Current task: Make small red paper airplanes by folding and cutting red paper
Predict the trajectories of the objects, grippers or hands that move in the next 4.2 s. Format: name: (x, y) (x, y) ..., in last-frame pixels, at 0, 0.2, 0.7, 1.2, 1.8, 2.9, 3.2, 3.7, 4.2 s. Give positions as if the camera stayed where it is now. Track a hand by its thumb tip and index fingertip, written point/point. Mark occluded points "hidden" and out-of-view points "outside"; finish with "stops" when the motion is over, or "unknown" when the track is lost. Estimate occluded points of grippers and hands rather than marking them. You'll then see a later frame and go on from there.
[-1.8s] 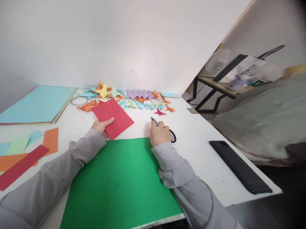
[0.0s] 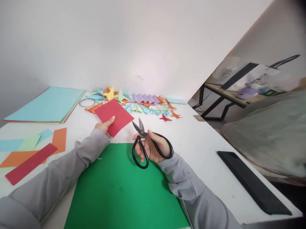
left hand: (115, 117)/(114, 116) (115, 118)/(114, 116) (115, 117)/(115, 117) (116, 117)/(115, 117) (119, 120)/(120, 115) (126, 123)/(120, 118) stops
right hand: (145, 128)/(131, 138) (147, 126)/(130, 142) (146, 129)/(130, 140) (147, 128)/(131, 139) (152, 124)/(132, 124) (151, 124)/(133, 131) (151, 124)/(135, 131) (155, 122)/(135, 133) (156, 121)/(132, 128)

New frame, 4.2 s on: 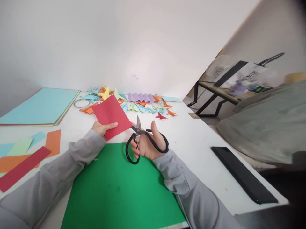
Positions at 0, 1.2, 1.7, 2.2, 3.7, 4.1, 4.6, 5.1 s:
red paper sheet: (111, 117) (116, 121) (117, 126) (117, 125) (117, 123) (118, 124) (116, 122) (117, 125)
black-handled scissors: (143, 139) (146, 142) (147, 145) (147, 142) (147, 142) (148, 141) (148, 139) (149, 144)
left hand: (119, 123)/(115, 117) (121, 127)/(118, 121) (119, 123)/(120, 119) (121, 124)/(118, 118) (119, 123)/(119, 121) (122, 126)/(120, 126) (120, 125)/(119, 125) (120, 128)/(121, 127)
right hand: (152, 120)/(128, 128) (151, 121)/(127, 129) (151, 122)/(131, 137) (151, 121)/(131, 133) (153, 121)/(131, 131) (153, 120)/(133, 131) (155, 119)/(132, 129) (153, 121)/(136, 140)

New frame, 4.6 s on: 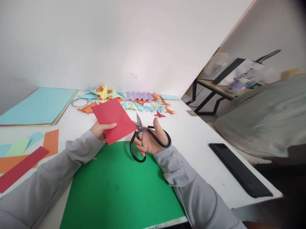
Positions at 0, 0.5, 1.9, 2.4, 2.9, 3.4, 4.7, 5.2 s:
red paper sheet: (114, 121) (116, 124) (118, 125) (117, 123) (118, 124) (119, 129) stops
left hand: (118, 124)/(117, 124) (119, 127)/(119, 126) (119, 128)/(120, 125) (119, 127)/(120, 121) (120, 127)/(120, 126) (117, 124)/(117, 127) (118, 128)/(121, 131) (119, 126)/(119, 129)
right hand: (153, 117)/(130, 128) (151, 119)/(134, 139) (151, 119)/(142, 144) (153, 117)/(136, 135) (151, 118)/(131, 129) (150, 119)/(138, 137) (151, 119)/(137, 136) (151, 118)/(137, 133)

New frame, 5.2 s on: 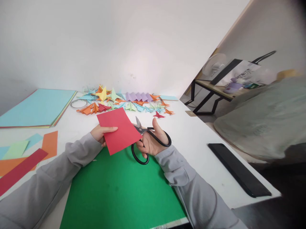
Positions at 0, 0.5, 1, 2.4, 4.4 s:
red paper sheet: (119, 131) (121, 136) (121, 134) (121, 136) (126, 144)
right hand: (151, 118)/(137, 134) (150, 120)/(139, 136) (152, 119)/(135, 132) (153, 117)/(131, 127) (151, 121)/(130, 129)

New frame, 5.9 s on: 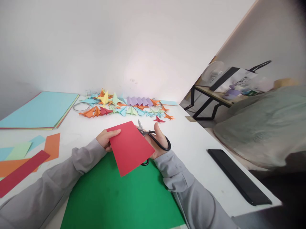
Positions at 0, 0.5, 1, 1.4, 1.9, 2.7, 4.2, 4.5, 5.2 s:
red paper sheet: (129, 148) (130, 148) (131, 149) (132, 150) (131, 150) (130, 150) (127, 154) (120, 150) (69, 141)
red paper sheet: hidden hidden hidden hidden hidden hidden (145, 149) (138, 135) (135, 132)
black-handled scissors: hidden (150, 138) (151, 137) (150, 137) (150, 137) (154, 133) (168, 134) stops
left hand: (121, 129)/(118, 141) (122, 130)/(118, 143) (122, 131)/(118, 143) (123, 131)/(120, 143) (122, 131)/(118, 143) (122, 131)/(117, 143) (125, 140)/(125, 139) (119, 134)/(117, 133) (86, 123)/(90, 116)

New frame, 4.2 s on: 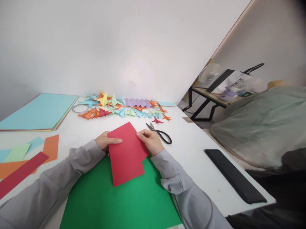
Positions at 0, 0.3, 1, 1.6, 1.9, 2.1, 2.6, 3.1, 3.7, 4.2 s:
red paper sheet: (126, 155) (119, 151) (68, 142) stops
red paper sheet: (143, 150) (137, 136) (133, 133) (128, 126) (132, 128) (131, 131) (131, 132) (134, 125) (134, 127) (134, 131)
left hand: (123, 141)/(123, 140) (118, 135)/(116, 134) (85, 124)/(89, 118) (125, 130)/(121, 126) (125, 129)/(122, 125) (123, 127)/(116, 115) (123, 130)/(123, 127) (125, 142)/(127, 125) (127, 130)/(126, 129) (125, 129)/(120, 130)
right hand: (136, 133)/(136, 137) (141, 129)/(141, 132) (143, 127)/(143, 128) (147, 123)/(145, 128) (141, 131)/(140, 129) (143, 129)/(141, 129) (148, 129)/(145, 123) (141, 132)/(141, 129) (143, 128)/(144, 127) (141, 129)/(148, 123)

